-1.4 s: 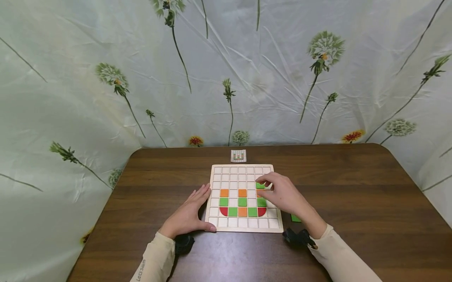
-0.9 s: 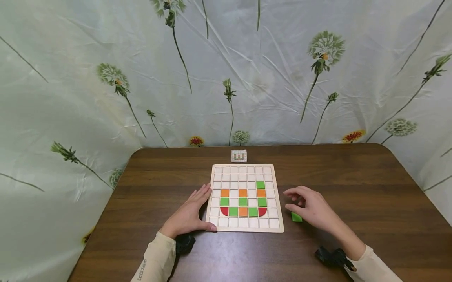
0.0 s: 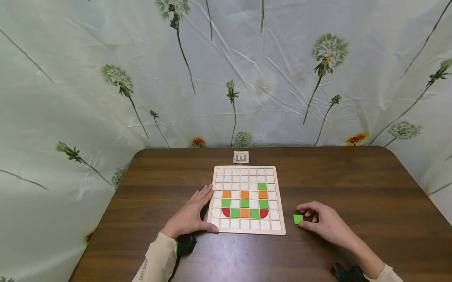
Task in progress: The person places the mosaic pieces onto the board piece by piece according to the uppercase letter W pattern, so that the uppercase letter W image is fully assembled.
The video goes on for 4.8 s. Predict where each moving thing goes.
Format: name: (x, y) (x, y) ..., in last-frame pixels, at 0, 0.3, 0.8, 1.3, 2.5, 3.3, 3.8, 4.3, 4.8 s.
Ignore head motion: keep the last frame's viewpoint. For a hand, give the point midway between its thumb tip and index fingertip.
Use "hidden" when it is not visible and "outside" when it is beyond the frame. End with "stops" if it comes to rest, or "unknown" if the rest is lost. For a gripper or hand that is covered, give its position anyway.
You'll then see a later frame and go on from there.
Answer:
green square mosaic tile: (298, 219) (298, 219) (298, 219) (298, 218) (288, 210) (271, 201) (258, 197) (247, 194) (237, 190)
right hand: (296, 218) (297, 221) (297, 222) (296, 221) (287, 213) (269, 204) (256, 201) (245, 196) (234, 192)

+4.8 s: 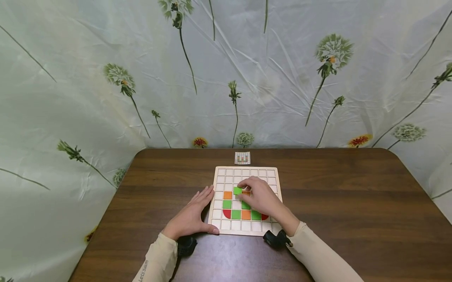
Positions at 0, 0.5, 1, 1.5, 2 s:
green square mosaic tile: (238, 191) (231, 187) stops
right hand: (236, 194) (228, 189) stops

